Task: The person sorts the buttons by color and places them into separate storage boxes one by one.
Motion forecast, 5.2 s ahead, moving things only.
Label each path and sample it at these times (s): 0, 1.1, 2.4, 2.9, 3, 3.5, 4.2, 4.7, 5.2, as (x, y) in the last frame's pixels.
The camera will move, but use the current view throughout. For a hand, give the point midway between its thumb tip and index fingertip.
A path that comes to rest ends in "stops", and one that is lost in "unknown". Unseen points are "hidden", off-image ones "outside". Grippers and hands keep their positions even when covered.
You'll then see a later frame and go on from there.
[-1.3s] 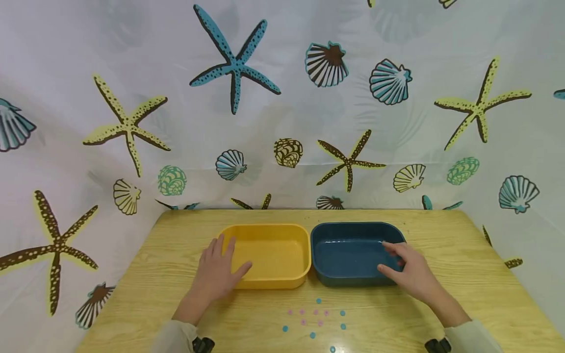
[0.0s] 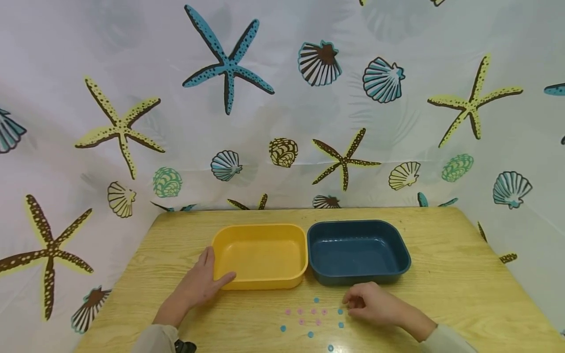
small blue button: (341, 311) (340, 313) (339, 301) (335, 287) (332, 284) (314, 273) (300, 254) (295, 247) (292, 243)
right hand: (325, 295) (318, 298) (317, 288) (313, 275) (311, 273) (296, 262) (284, 247) (277, 240) (276, 235)

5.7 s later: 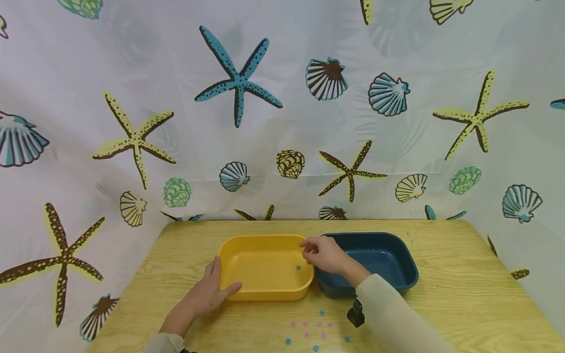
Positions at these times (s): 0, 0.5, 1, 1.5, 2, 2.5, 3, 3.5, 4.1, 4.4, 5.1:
small blue button: (347, 339) (347, 339) (347, 339) (347, 339) (347, 339) (347, 339) (346, 338) (346, 333) (342, 317) (339, 310) (326, 290)
right hand: (285, 243) (299, 254) (316, 292) (324, 316) (324, 322) (323, 324) (324, 323) (325, 317) (321, 303) (318, 296) (306, 281)

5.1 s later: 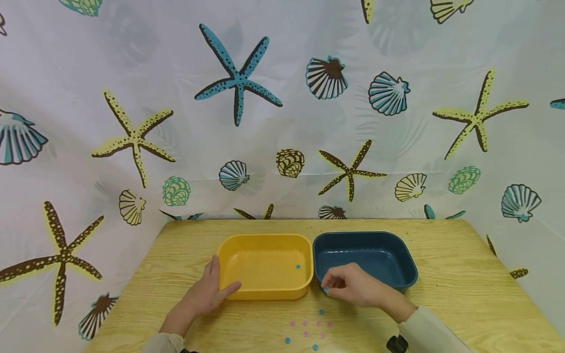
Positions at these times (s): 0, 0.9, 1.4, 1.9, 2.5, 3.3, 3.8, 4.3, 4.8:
small blue button: (326, 289) (309, 274) (299, 267) (300, 259) (300, 252) (301, 258) stops
right hand: (306, 280) (290, 265) (285, 257) (284, 250) (284, 244) (283, 240) (287, 250) (298, 282) (307, 309)

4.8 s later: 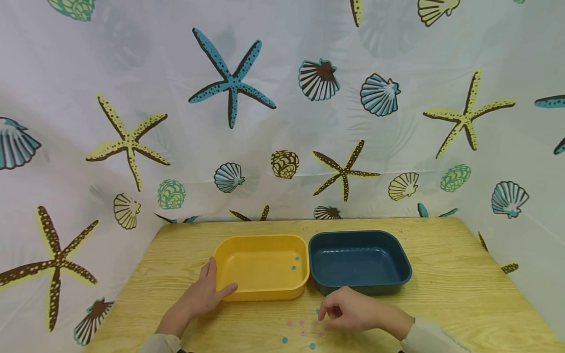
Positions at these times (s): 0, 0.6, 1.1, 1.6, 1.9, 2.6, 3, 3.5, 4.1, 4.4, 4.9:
small blue button: hidden hidden hidden hidden hidden hidden (330, 316) (324, 298) (312, 285) (306, 277) (296, 269)
right hand: (303, 308) (310, 334) (310, 337) (310, 340) (310, 340) (316, 322) (311, 300) (305, 285) (294, 274) (288, 267) (281, 260)

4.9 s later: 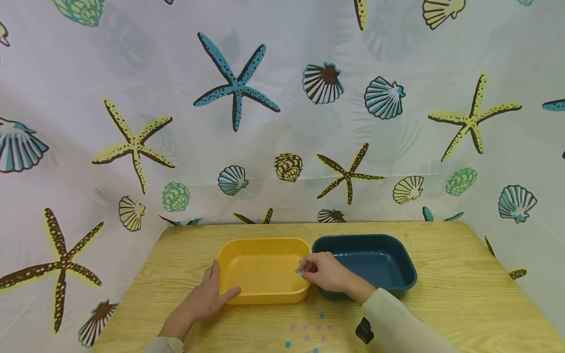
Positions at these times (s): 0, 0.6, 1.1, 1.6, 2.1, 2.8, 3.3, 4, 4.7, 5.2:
small blue button: (300, 273) (300, 263) (299, 259) (298, 255) (299, 266) stops
right hand: (285, 263) (283, 255) (282, 249) (281, 247) (280, 245) (291, 264) (297, 286) (304, 302) stops

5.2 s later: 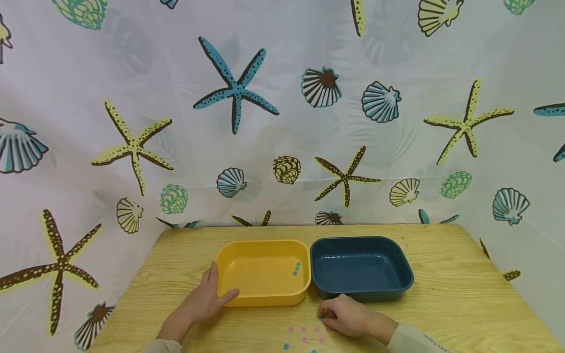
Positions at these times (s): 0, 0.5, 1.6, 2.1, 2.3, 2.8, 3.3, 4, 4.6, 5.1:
small blue button: (321, 319) (321, 320) (324, 322) (324, 321) (323, 320) (314, 302) (306, 286) (296, 278) (292, 271) (290, 266)
right hand: (302, 305) (303, 305) (307, 308) (306, 306) (305, 306) (296, 289) (289, 274) (279, 268) (275, 261) (275, 256)

